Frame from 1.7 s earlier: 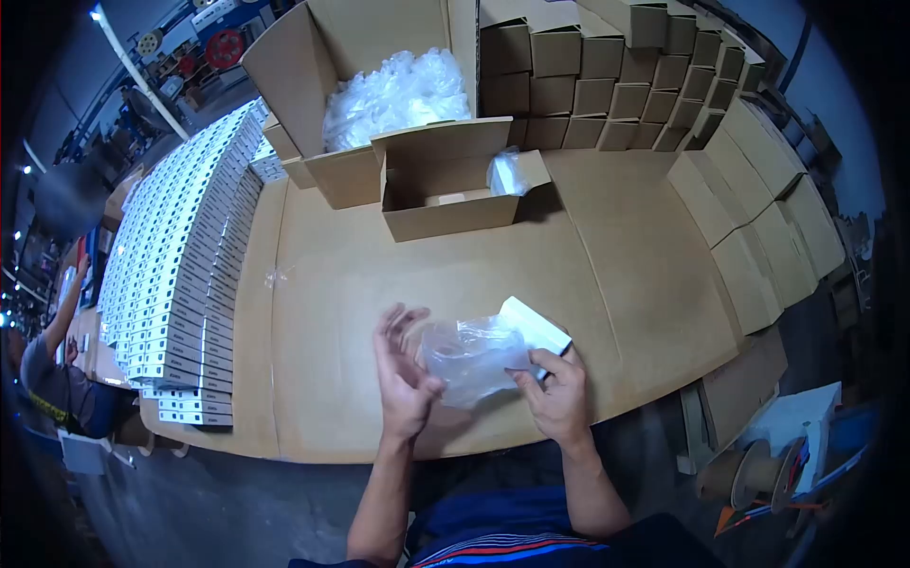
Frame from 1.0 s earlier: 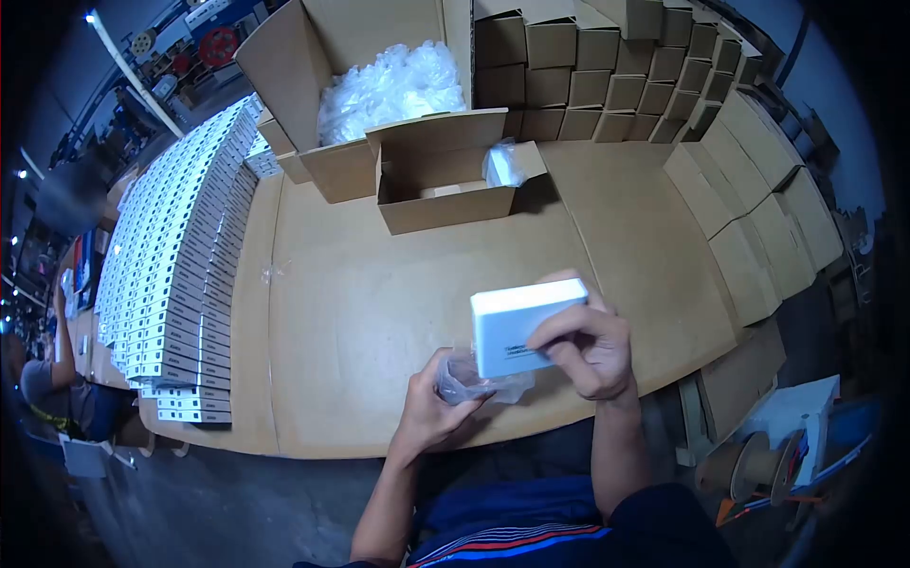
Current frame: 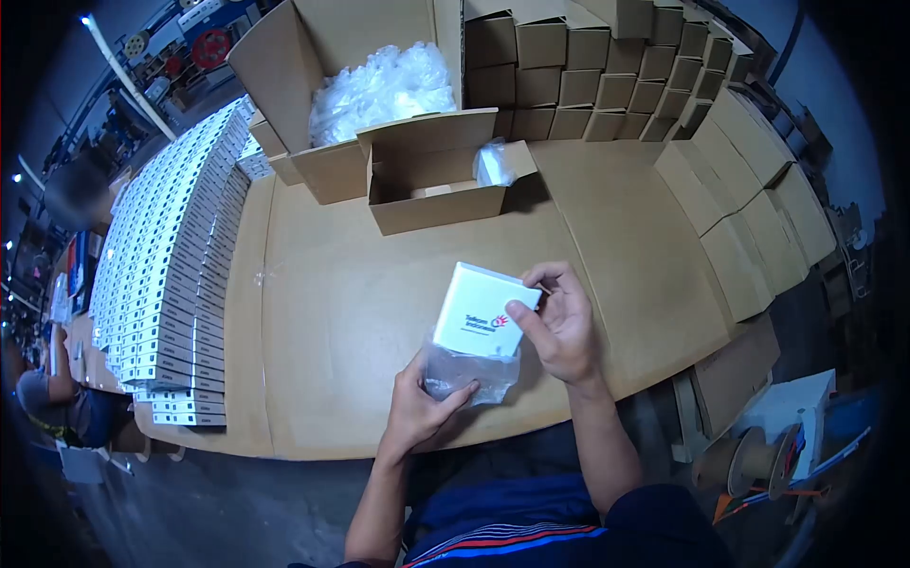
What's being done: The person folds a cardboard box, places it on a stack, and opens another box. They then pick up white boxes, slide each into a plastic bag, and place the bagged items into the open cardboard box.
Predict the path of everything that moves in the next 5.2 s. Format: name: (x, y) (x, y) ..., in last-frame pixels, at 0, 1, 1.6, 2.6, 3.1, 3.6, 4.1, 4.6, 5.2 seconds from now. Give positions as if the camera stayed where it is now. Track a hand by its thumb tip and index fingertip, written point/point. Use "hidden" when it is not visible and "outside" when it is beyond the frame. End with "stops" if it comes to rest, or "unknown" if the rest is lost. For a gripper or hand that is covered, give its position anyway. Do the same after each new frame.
small white box with logo: (483, 312) (470, 329) (461, 331) (444, 348) (438, 353) (451, 354) (460, 350) (454, 344) (467, 351)
clear plastic bag: (471, 373) (471, 391) (473, 384) (446, 362) (440, 363) (442, 352) (456, 350) (449, 346) (463, 354)
left hand: (475, 385)/(458, 349) (424, 352)/(451, 343) (421, 343)/(439, 329) (398, 330)/(393, 321) (388, 331)/(385, 323) (384, 338)/(380, 327) (436, 346)/(447, 332) (412, 333)/(431, 332) (455, 361)/(440, 321)
right hand: (509, 306)/(525, 281) (486, 306)/(498, 296) (496, 354)/(491, 309) (486, 331)/(485, 324) (481, 344)/(476, 333) (457, 366)/(470, 319) (475, 358)/(473, 340) (473, 366)/(465, 345) (481, 364)/(481, 336)

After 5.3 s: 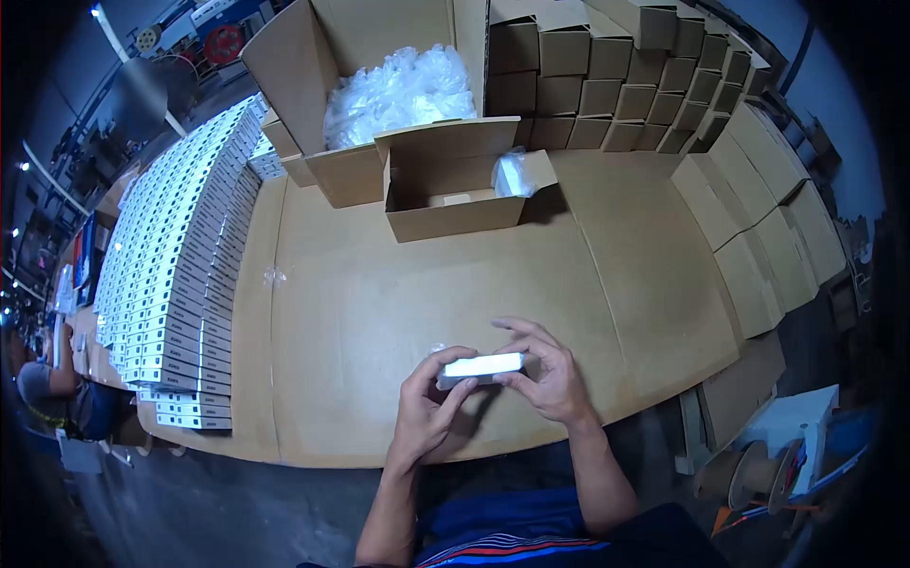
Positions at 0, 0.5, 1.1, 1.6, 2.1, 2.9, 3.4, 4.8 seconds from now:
small white box with logo: (482, 369) (471, 353) (498, 162) (498, 175) stops
clear plastic bag: (478, 372) (465, 354) (494, 157) (496, 173) stops
small white box with logo: hidden hidden hidden hidden hidden (153, 406) (201, 385) (428, 26)
left hand: (475, 379)/(472, 354) (470, 361)/(468, 341) (417, 253)/(398, 200) (421, 258)/(397, 207) (272, 389)/(232, 361) (163, 415)/(147, 399) (218, 421)/(199, 415) (369, 47)/(364, 50)
right hand: (499, 378)/(500, 349) (508, 361)/(498, 347) (502, 177)/(509, 162) (497, 183)/(503, 178) (396, 225)/(393, 177) (195, 370)/(156, 358) (221, 400)/(207, 354) (405, 76)/(408, 32)

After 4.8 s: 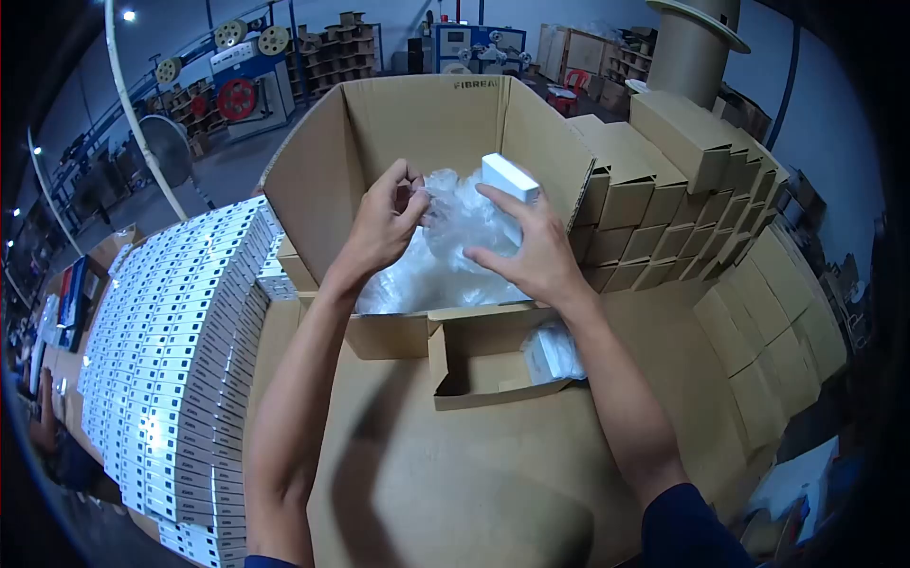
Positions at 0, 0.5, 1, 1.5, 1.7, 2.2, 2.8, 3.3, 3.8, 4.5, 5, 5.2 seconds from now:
small white box with logo: (509, 182) (494, 191) (513, 190) (540, 321) (577, 448) (584, 520) (588, 543) (584, 532) (650, 514) (574, 559) (521, 531) (526, 535)
clear plastic bag: (452, 206) (441, 209) (466, 154) (494, 282) (522, 445) (542, 554) (532, 565) (542, 549) (544, 558) (547, 566) (527, 561) (530, 561)
left hand: (428, 191)/(420, 193) (397, 163)/(386, 162) (436, 229)/(409, 200) (459, 267)/(448, 256) (499, 443)/(479, 449) (516, 564)/(521, 561) (496, 539)/(483, 536) outside/(520, 545) outside/(529, 557) outside/(535, 545) (488, 554)/(504, 540) (484, 552)/(500, 541)
right hand: (475, 247)/(483, 185) (471, 212)/(484, 211) (490, 183)/(486, 193) (522, 309)/(501, 319) (542, 473)/(540, 456) (566, 547)/(562, 541) (572, 567)/(576, 562) (575, 549)/(569, 550) (663, 519)/(702, 486) (604, 554)/(583, 553) (595, 545)/(590, 502) (574, 540)/(563, 524)

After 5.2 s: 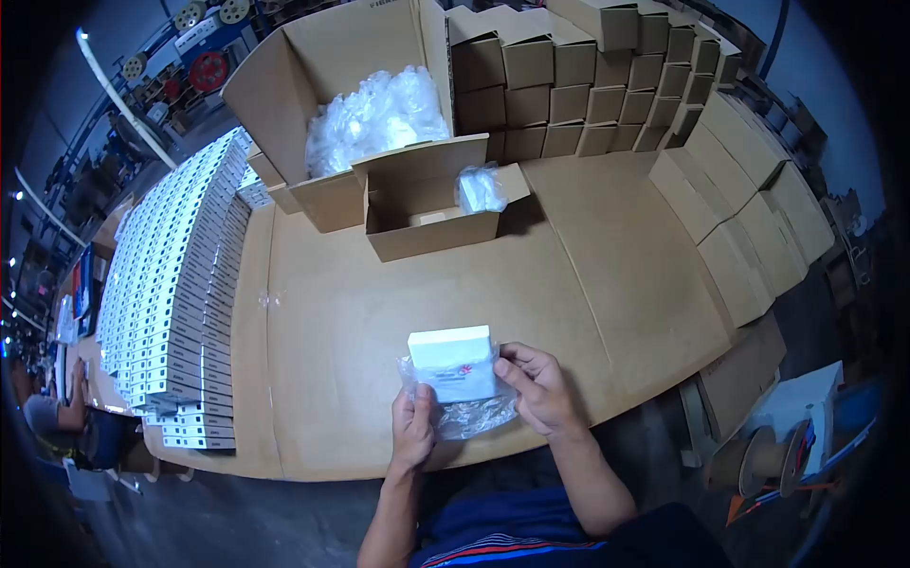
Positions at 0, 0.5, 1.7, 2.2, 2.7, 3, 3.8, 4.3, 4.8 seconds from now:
small white box with logo: (452, 364) (466, 381) (472, 388) (473, 386) (456, 383) (442, 375) (450, 183) (462, 191) (459, 198)
clear plastic bag: (461, 398) (461, 378) (468, 384) (467, 387) (451, 385) (437, 376) (445, 178) (459, 187) (456, 196)
left hand: (416, 387)/(437, 380) (412, 390)/(421, 349) (428, 372)/(450, 375) (423, 375)/(426, 347) (459, 393)/(455, 372) (447, 386)/(444, 363) (394, 281)/(372, 229) (398, 282)/(371, 230) (277, 392)/(239, 365)
right hand: (496, 365)/(485, 348) (503, 364)/(500, 352) (485, 406)/(479, 383) (487, 396)/(484, 374) (482, 396)/(482, 377) (478, 383)/(471, 370) (458, 196)/(460, 184) (454, 204)/(461, 199) (357, 285)/(360, 235)

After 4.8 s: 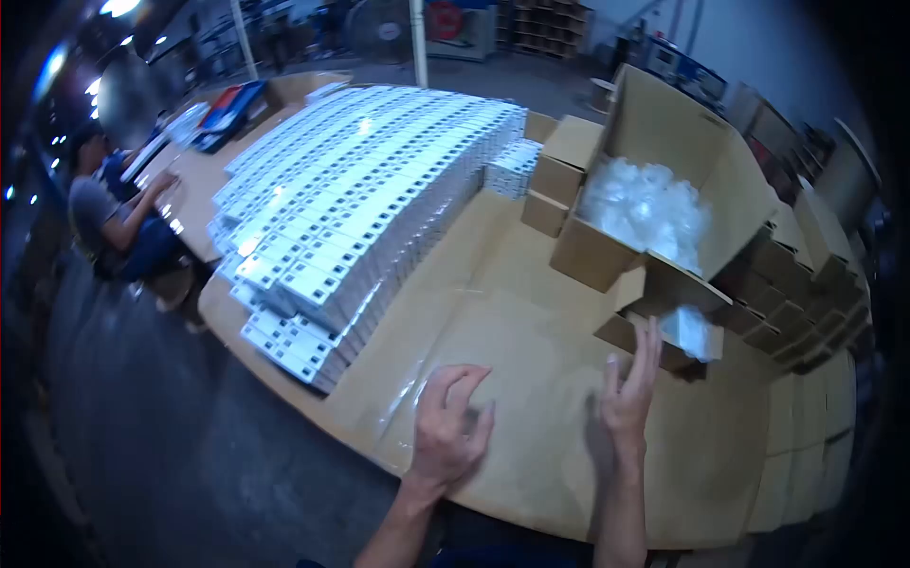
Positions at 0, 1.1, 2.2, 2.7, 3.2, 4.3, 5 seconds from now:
small white box with logo: hidden (301, 335) (615, 348) (703, 201) (698, 207) (707, 217) (706, 368)
clear plastic bag: hidden hidden hidden (651, 192) (656, 194) (678, 187) (683, 360)
left hand: (488, 406)/(482, 365) (303, 356)/(301, 340) (569, 358)/(572, 344) (650, 192)/(641, 180) (641, 171)/(630, 170) (648, 160)/(628, 151) (688, 344)/(670, 361)
right hand: (609, 359)/(639, 322) (380, 330)/(340, 283) (611, 365)/(600, 358) (681, 216)/(684, 204) (688, 210)/(686, 213) (715, 206)/(698, 208) (691, 384)/(689, 377)

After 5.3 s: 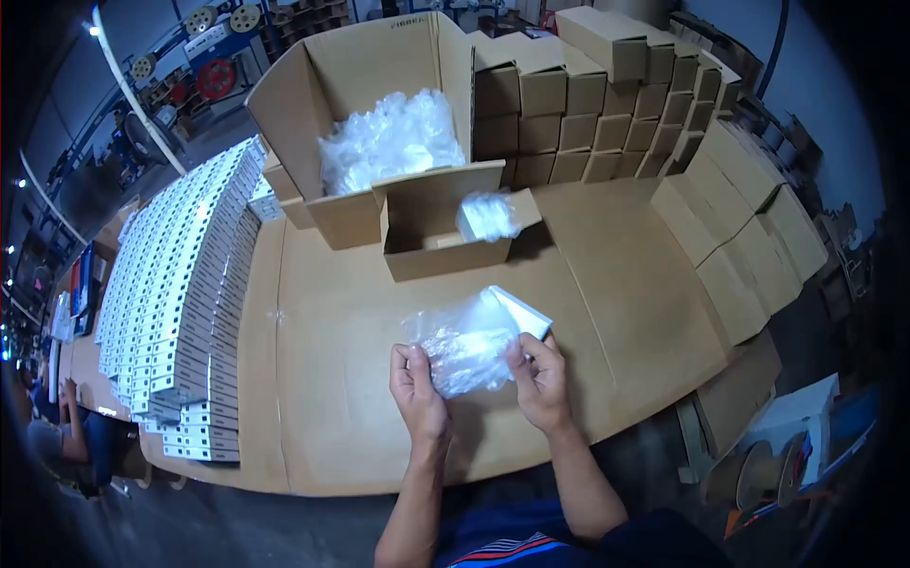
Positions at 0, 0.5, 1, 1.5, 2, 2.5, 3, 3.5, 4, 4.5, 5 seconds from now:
small white box with logo: (515, 319) (517, 393) (511, 373) (570, 339) (504, 371) (507, 368) (481, 373) (479, 383) (480, 397) stops
clear plastic bag: (462, 349) (461, 396) (473, 395) (478, 403) (492, 422) (496, 422) (493, 424) (493, 424) (486, 413) (482, 388) (482, 398)
left hand: (412, 344)/(422, 362) (408, 383)/(416, 395) (453, 402)/(426, 380) (484, 416)/(465, 395) (497, 434)/(483, 408) (495, 425)/(483, 404) (496, 430)/(482, 399) (447, 400)/(466, 391) (438, 391)/(457, 372) (431, 388)/(440, 360) (462, 393)/(475, 388)
right hand: (502, 353)/(503, 353) (498, 416)/(498, 408) (504, 399)/(500, 407) (557, 370)/(553, 366) (521, 416)/(521, 397) (521, 386)/(507, 376) (499, 364)/(504, 343) (514, 352)/(509, 345) (520, 384)/(513, 377) (518, 390)/(513, 361) (503, 396)/(495, 381)

